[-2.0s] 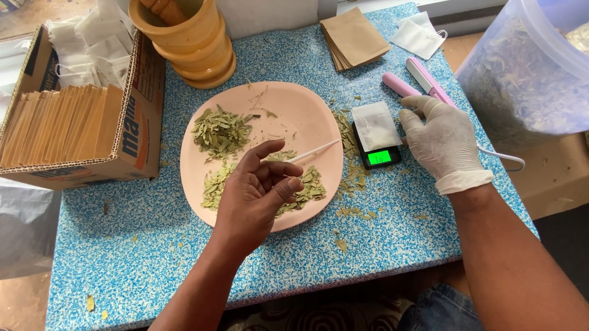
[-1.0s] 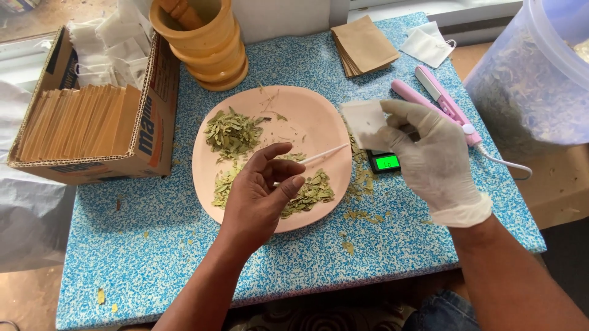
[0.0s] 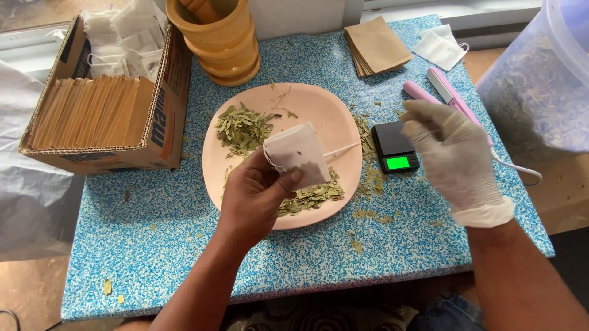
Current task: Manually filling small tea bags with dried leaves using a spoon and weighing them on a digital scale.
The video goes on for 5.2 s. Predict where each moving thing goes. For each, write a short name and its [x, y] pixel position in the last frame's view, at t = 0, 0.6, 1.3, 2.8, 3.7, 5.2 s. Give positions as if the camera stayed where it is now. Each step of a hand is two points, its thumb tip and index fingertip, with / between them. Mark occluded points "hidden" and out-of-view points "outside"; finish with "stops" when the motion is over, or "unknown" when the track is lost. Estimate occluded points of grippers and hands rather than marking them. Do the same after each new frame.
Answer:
white tea bag with dried leaves: [297, 156] [292, 155] [300, 160] [404, 119] [397, 132] [397, 132]
right hand: [402, 126]/[403, 104] [417, 142]/[408, 129] [398, 150]/[396, 130] [417, 133]/[411, 113] [418, 128]/[413, 120] [420, 128]/[415, 121]

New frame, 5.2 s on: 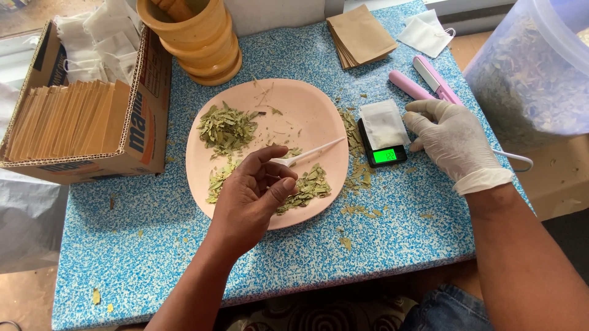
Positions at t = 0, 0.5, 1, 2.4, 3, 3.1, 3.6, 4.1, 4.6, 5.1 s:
white tea bag with dried leaves: [384, 124] [384, 124] [384, 124] [365, 120] [186, 163] [171, 161] [142, 160] [145, 158] [153, 159] [157, 158]
white plastic spoon: [307, 154] [307, 154] [307, 154] [307, 154] [307, 154] [307, 154] [292, 159] [247, 168] [282, 143] [285, 156]
left hand: [291, 180]/[287, 151] [292, 180]/[288, 151] [292, 182]/[288, 152] [213, 163]/[210, 137] [190, 175]/[187, 145] [174, 168]/[172, 142] [134, 161]/[137, 140] [139, 158]/[144, 140] [148, 159]/[152, 143] [152, 160]/[156, 144]
right hand: [406, 119]/[401, 112] [406, 119]/[401, 111] [405, 120]/[400, 112] [382, 120]/[379, 110] [227, 169]/[219, 148] [253, 156]/[245, 137] [301, 159]/[299, 153] [264, 165]/[264, 168] [288, 140]/[295, 140] [287, 153]/[297, 153]

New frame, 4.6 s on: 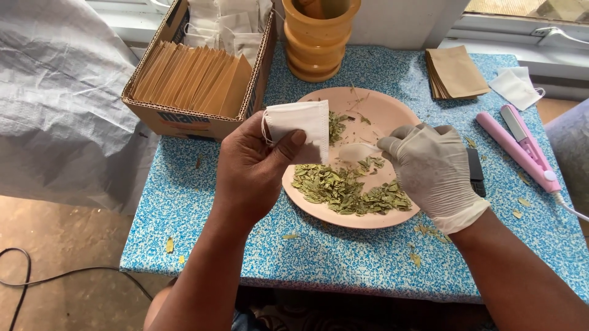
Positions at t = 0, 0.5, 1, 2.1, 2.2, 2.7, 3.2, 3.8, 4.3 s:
white tea bag with dried leaves: [299, 132] [301, 133] [299, 132] [299, 132] [298, 132] [306, 154] [309, 158] [310, 158] [309, 143]
white plastic spoon: [377, 150] [374, 162] [369, 166] [354, 160] [360, 154] [370, 160] [358, 163] [359, 163] [376, 159]
left hand: [301, 132]/[303, 118] [302, 133]/[303, 120] [303, 135]/[303, 116] [303, 135]/[303, 120] [302, 135]/[302, 119] [305, 155]/[312, 146] [306, 160]/[313, 150] [307, 158]/[314, 151] [310, 145]/[309, 141]
right hand: [380, 148]/[385, 151] [374, 160]/[382, 162] [374, 171]/[368, 159] [360, 158]/[361, 155] [363, 154]/[361, 147] [388, 151]/[381, 163] [363, 164]/[359, 161] [364, 162]/[356, 160] [377, 165]/[376, 156]

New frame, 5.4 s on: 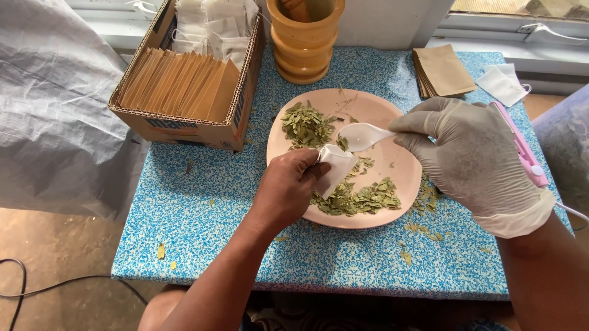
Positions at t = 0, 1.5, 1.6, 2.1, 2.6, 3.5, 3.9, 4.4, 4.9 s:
white tea bag with dried leaves: [333, 170] [335, 168] [329, 159] [316, 138] [333, 156] [374, 171] [370, 176] [365, 180] [366, 185]
white plastic spoon: [386, 133] [384, 136] [391, 133] [357, 170] [381, 173] stops
left hand: [326, 166]/[319, 181] [327, 167]/[317, 183] [320, 162]/[324, 160] [308, 142]/[318, 132] [329, 153]/[328, 149] [345, 168]/[345, 162] [355, 178]/[360, 173] [370, 181]/[368, 180] [391, 205]/[383, 213]
right hand: [392, 145]/[389, 129] [389, 141]/[385, 134] [397, 139]/[391, 130] [362, 172]/[358, 171] [352, 177]/[357, 151] [375, 179]/[375, 175] [369, 183]/[366, 180] [364, 188]/[360, 183] [374, 201]/[366, 187]

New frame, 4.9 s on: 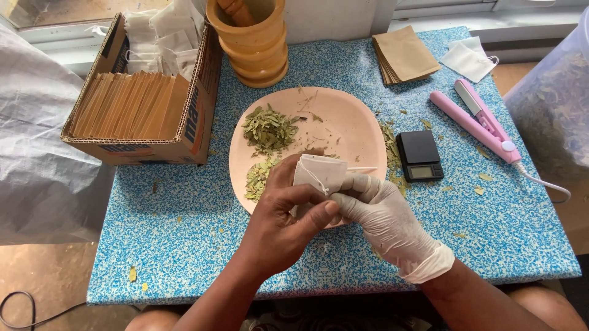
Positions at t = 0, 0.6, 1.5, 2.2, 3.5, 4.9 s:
white tea bag with dried leaves: [319, 185] [317, 193] [309, 190] [313, 182] [298, 171] [332, 177]
left hand: [336, 205]/[334, 213] [306, 190]/[296, 151] [320, 196]/[307, 162] [317, 194]/[317, 176] [307, 183]/[305, 162] [343, 201]/[332, 173]
right hand: [333, 200]/[325, 186] [332, 203]/[326, 195] [325, 209]/[318, 199] [331, 202]/[324, 188] [452, 173]/[438, 165] [359, 195]/[359, 163]

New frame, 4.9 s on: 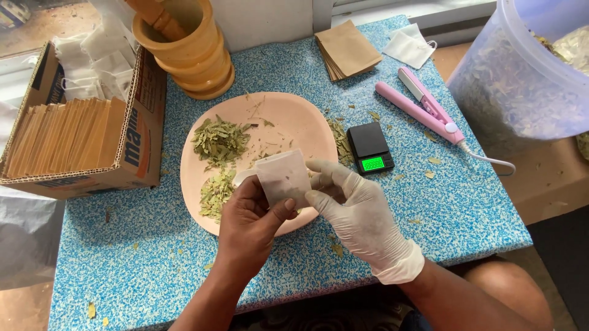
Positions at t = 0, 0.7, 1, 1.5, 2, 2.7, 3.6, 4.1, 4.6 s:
white tea bag with dried leaves: [284, 180] [372, 114] [375, 121] [370, 127] [370, 132] stops
left hand: [295, 203]/[283, 176] [247, 193]/[243, 167] [252, 195]/[250, 169] [255, 195]/[251, 170] [255, 194]/[252, 169] [257, 195]/[255, 171] [260, 197]/[258, 173] stops
right hand: [309, 195]/[306, 164] [387, 126]/[388, 103] [387, 133]/[384, 112] [385, 138]/[381, 115] [394, 132]/[390, 118] [397, 134]/[394, 121] stops

